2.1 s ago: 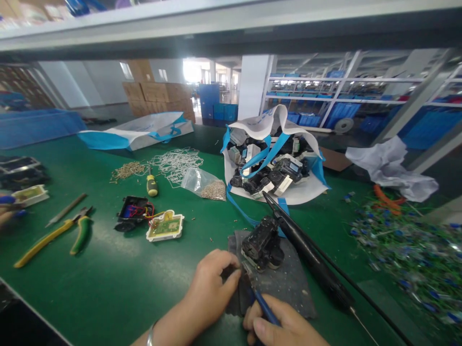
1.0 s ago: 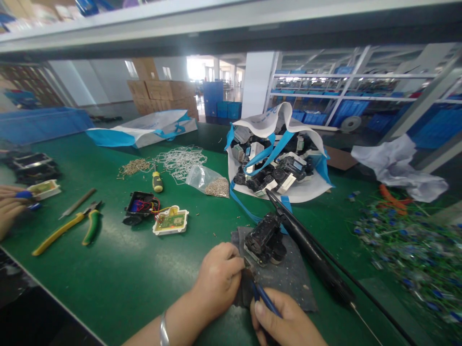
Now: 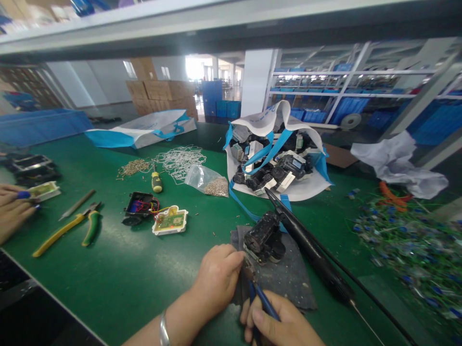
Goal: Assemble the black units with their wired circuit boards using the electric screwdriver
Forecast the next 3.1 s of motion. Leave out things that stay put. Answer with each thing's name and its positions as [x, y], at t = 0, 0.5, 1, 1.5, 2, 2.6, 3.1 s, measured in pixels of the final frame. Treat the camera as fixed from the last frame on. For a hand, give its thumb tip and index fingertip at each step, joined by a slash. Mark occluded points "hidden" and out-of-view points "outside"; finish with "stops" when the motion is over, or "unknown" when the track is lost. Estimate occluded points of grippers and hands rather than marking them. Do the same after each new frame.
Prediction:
blue-handled cutting pliers: [256, 291] [260, 293] [264, 287] [270, 267] [265, 268] [264, 299] [206, 217]
left hand: [239, 259]/[247, 262] [240, 261]/[249, 263] [237, 259]/[246, 261] [239, 259]/[242, 261] [235, 254]/[237, 260] [270, 305]/[272, 292] [210, 203]/[201, 212]
right hand: [252, 310]/[246, 321] [254, 305]/[255, 325] [255, 300]/[258, 313] [270, 279]/[263, 265] [270, 278]/[262, 271] unknown

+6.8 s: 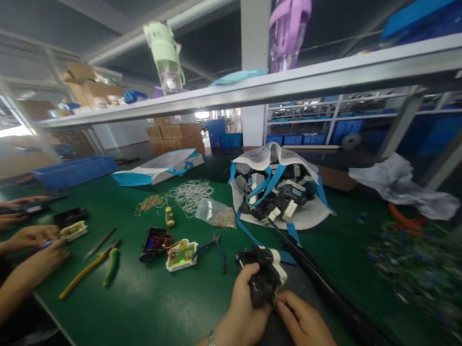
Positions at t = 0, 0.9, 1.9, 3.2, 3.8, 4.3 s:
black plastic unit: [261, 275] [263, 277] [266, 277] [263, 278] [273, 271] [268, 278]
small wired circuit board: hidden hidden hidden [281, 316] [311, 298] [305, 300]
left hand: [262, 266]/[273, 266] [262, 274]/[273, 266] [265, 273]/[269, 265] [259, 265]/[271, 268] [266, 262]/[263, 255] [265, 268]/[251, 269]
right hand: [280, 302]/[274, 312] [277, 306]/[275, 321] [283, 289]/[289, 316] [281, 301]/[284, 318] [292, 295]/[302, 296] [289, 298]/[291, 296]

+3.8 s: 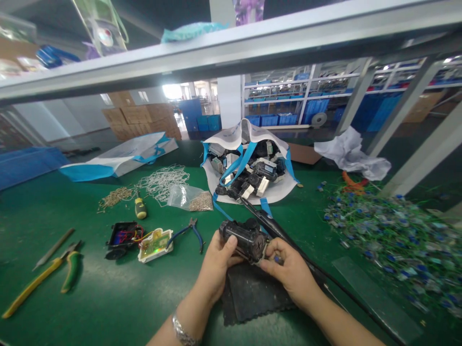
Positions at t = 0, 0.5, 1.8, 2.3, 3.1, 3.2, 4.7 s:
black plastic unit: [243, 241] [240, 248] [240, 247] [239, 246] [241, 246] [241, 246] [245, 250]
small wired circuit board: [275, 258] [271, 260] hidden hidden hidden hidden [263, 269]
left hand: [235, 235]/[235, 229] [237, 240]/[225, 244] [248, 264]/[240, 231] [248, 261]/[239, 229] [249, 262]/[242, 231] [250, 260]/[241, 231] [243, 263]/[245, 235]
right hand: [259, 259]/[268, 257] [258, 261]/[260, 259] [252, 265]/[251, 269] [249, 261]/[248, 256] [251, 260]/[254, 266] [253, 259]/[256, 266] [250, 267]/[256, 275]

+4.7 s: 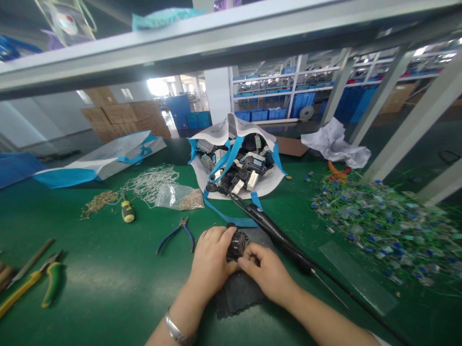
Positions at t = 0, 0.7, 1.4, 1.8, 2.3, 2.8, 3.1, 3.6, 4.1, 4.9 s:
black plastic unit: [236, 244] [229, 240] [229, 242] [225, 239] [228, 236] [237, 237] stops
small wired circuit board: [253, 260] [244, 249] [247, 255] [252, 258] [245, 244] [248, 244] [249, 243] [249, 244] hidden hidden
left hand: [235, 257]/[235, 230] [233, 252]/[226, 230] [234, 253]/[226, 231] [232, 249]/[222, 227] [234, 246]/[224, 225] [240, 247]/[232, 222] [240, 248]/[232, 220] [237, 246]/[231, 218] [239, 247]/[232, 218] [242, 246]/[232, 225]
right hand: [241, 261]/[247, 267] [246, 261]/[249, 258] [245, 256]/[243, 256] [247, 257]/[249, 260] [247, 250]/[241, 240] [248, 244]/[246, 244] [246, 245]/[246, 247] [245, 247]/[246, 244] [246, 246]/[246, 250] [248, 244]/[249, 251]

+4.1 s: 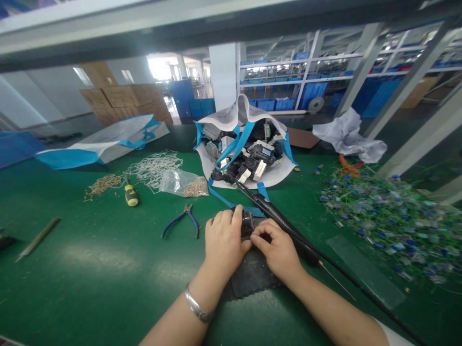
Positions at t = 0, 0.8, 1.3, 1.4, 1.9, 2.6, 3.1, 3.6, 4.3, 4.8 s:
black plastic unit: [245, 224] [243, 225] [242, 227] [241, 227] [242, 228] [246, 226] [246, 225] [239, 231] [244, 239] [243, 236]
small wired circuit board: hidden hidden [258, 233] [258, 233] hidden hidden hidden [252, 244] [261, 249] [261, 249]
left hand: [247, 236]/[240, 206] [250, 235]/[239, 214] [248, 236]/[238, 216] [247, 236]/[238, 216] [245, 237]/[239, 217] [251, 236]/[243, 208] [249, 236]/[243, 212] [245, 244]/[236, 221] [255, 263]/[246, 225] [251, 260]/[246, 224]
right hand: [255, 235]/[255, 239] [257, 234]/[257, 240] [259, 234]/[260, 241] [258, 236]/[259, 243] [255, 240]/[255, 247] [260, 234]/[258, 242] [259, 234]/[258, 242] [253, 246]/[253, 249] [261, 236]/[255, 236] [260, 229]/[261, 235]

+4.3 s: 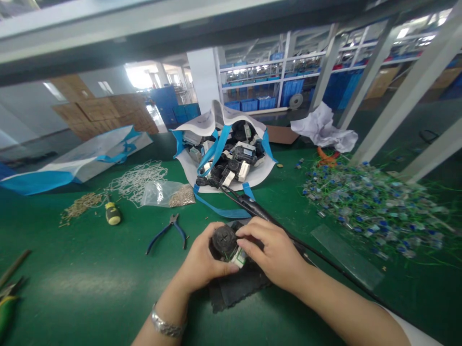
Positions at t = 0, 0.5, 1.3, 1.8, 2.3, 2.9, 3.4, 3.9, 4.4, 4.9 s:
black plastic unit: [227, 243] [226, 240] [227, 238] [221, 233] [219, 229] [223, 232] [219, 233] [215, 230] [224, 235] [227, 237]
black electric screwdriver: [271, 223] [271, 223] [271, 223] [271, 223] [271, 223] [271, 223] [271, 223] [271, 223] [264, 217] [263, 205]
small wired circuit board: [242, 252] [243, 251] [242, 249] [233, 236] [229, 228] [240, 240] [237, 239] [244, 241] [254, 237] [256, 238]
left hand: [239, 266]/[229, 228] [234, 264]/[229, 227] [232, 261]/[228, 228] [225, 249]/[223, 221] [219, 241]/[220, 217] [232, 250]/[223, 219] [229, 244]/[216, 222] [225, 240]/[212, 219] [231, 246]/[223, 222] [221, 245]/[218, 226]
right hand: [241, 238]/[235, 239] [242, 231]/[241, 237] [240, 230]/[238, 236] [229, 215]/[227, 220] [224, 210]/[222, 214] [237, 221]/[235, 227] [237, 234]/[236, 235] [244, 246]/[243, 246] [262, 230]/[249, 220] [266, 215]/[261, 198]

